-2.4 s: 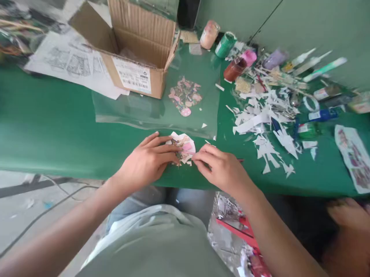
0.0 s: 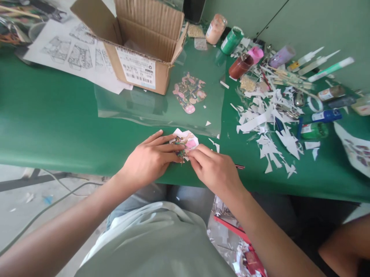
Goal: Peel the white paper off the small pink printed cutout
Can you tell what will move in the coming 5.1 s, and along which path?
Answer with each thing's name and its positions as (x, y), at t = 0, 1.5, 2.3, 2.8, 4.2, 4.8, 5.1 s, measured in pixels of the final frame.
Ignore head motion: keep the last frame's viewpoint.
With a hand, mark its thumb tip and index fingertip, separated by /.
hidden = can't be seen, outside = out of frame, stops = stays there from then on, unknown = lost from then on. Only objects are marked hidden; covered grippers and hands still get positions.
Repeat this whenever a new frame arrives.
thin red-handled craft knife: (217, 160) (213, 155) (213, 153) (215, 151) (215, 170) (209, 169) (208, 169)
left hand: (172, 156)/(182, 162) (172, 153)/(180, 159) (172, 153)/(181, 159) (173, 154)/(181, 160) (175, 154)/(187, 154) (174, 154)/(182, 154) (174, 153)/(181, 152)
right hand: (192, 156)/(189, 159) (192, 153)/(186, 156) (192, 153)/(186, 155) (193, 153)/(188, 155) (195, 159)/(191, 162) (188, 165)/(184, 157) (188, 165)/(184, 159)

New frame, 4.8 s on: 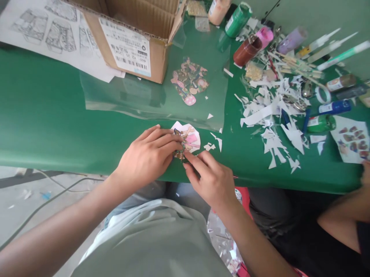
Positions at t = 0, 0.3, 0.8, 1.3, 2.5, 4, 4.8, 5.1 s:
thin red-handled craft knife: (210, 166) (210, 167) (211, 161) (207, 158) hidden (216, 158) stops
left hand: (173, 150)/(182, 150) (173, 149)/(181, 148) (173, 153)/(180, 151) (178, 158)/(188, 149) (180, 158)/(189, 148) (173, 146)/(184, 156) stops
right hand: (188, 162)/(184, 153) (188, 162)/(184, 156) (207, 157)/(203, 159) (198, 151)/(192, 148) (197, 154)/(193, 157) (194, 155)/(185, 157) stops

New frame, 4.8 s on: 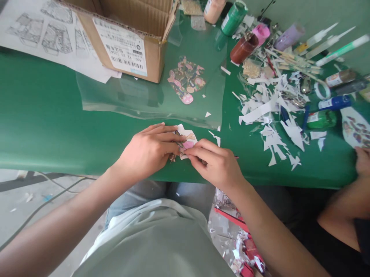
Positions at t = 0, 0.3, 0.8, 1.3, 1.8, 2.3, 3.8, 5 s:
thin red-handled craft knife: (212, 155) (212, 154) (218, 159) (219, 168) (208, 161) (215, 159) (217, 160) (218, 168)
left hand: (170, 146)/(181, 154) (171, 145)/(182, 154) (172, 148)/(184, 153) (174, 148)/(183, 152) (175, 155)/(183, 152) (177, 162)/(189, 153) stops
right hand: (192, 153)/(184, 155) (191, 152)/(184, 155) (192, 155)/(187, 158) (197, 162)/(190, 160) (200, 154)/(192, 153) (199, 150)/(191, 151) (198, 152)/(191, 154) (196, 157)/(191, 157)

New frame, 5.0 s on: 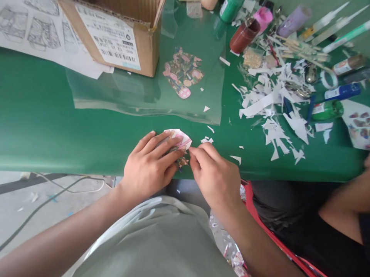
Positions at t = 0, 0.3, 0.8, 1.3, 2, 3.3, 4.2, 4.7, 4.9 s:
thin red-handled craft knife: (216, 165) (218, 159) (215, 153) (220, 155) (221, 163) (212, 157) (221, 161) (213, 153) (213, 154)
left hand: (176, 158)/(185, 152) (172, 154)/(184, 153) (170, 147)/(185, 152) (171, 148)/(185, 150) (170, 147)/(184, 151) (171, 147)/(182, 149) (168, 146)/(180, 151) (165, 142)/(182, 150) (164, 143)/(181, 150)
right hand: (194, 154)/(189, 155) (200, 153)/(193, 153) (196, 149)/(188, 152) (198, 150)/(188, 153) (200, 160)/(191, 158) (196, 148)/(190, 150) (201, 152)/(196, 155) (192, 149)/(186, 152) (193, 150)/(187, 153)

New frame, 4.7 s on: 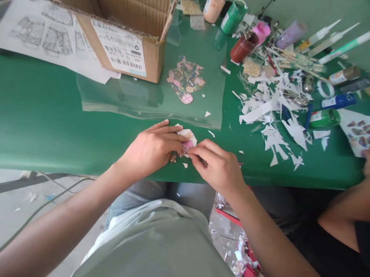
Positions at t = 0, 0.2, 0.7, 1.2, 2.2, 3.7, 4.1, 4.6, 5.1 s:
pink printed cutout with white paper: (185, 142) (185, 142) (186, 142) (185, 141) (184, 143) (184, 143) (185, 143) (185, 144) (188, 153)
thin red-handled craft knife: (214, 157) (215, 157) (219, 157) (225, 166) (214, 158) (218, 156) (221, 155) (224, 158) (220, 152)
left hand: (168, 145)/(184, 153) (167, 145)/(183, 153) (168, 145)/(181, 155) (171, 143)/(185, 148) (175, 148)/(186, 148) (172, 146)/(187, 149) (171, 146)/(187, 150) (171, 146)/(185, 151) (180, 157)/(189, 151)
right hand: (194, 152)/(188, 155) (195, 153)/(188, 156) (196, 153)/(190, 155) (205, 159)/(199, 158) (199, 147)/(193, 146) (201, 150)/(192, 150) (202, 150)/(194, 151) (212, 153)/(205, 154) (209, 145)/(213, 153)

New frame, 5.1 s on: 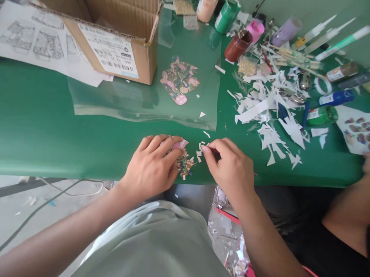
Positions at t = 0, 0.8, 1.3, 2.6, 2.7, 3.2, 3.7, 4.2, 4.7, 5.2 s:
pink printed cutout with white paper: (183, 155) (185, 159) (184, 159) (173, 146) stops
thin red-handled craft knife: (216, 153) (213, 151) (222, 157) (208, 160) (208, 160) (217, 164) (200, 160) (209, 152) (206, 137) (210, 155)
left hand: (175, 160)/(184, 153) (177, 161)/(186, 146) (177, 161)/(187, 146) (162, 148)/(178, 152) (162, 148)/(177, 152) (161, 148)/(177, 153) (160, 149)/(175, 156) (164, 147)/(172, 155) (165, 146)/(173, 156) (168, 145)/(177, 152)
right hand: (204, 147)/(208, 154) (194, 142)/(189, 143) (201, 147)/(197, 148) (187, 153)/(181, 153) (187, 154)/(182, 154) (198, 157)/(191, 158) (189, 154)/(184, 158) (182, 153)/(178, 154) (182, 150)/(178, 155) (183, 154)/(181, 156)

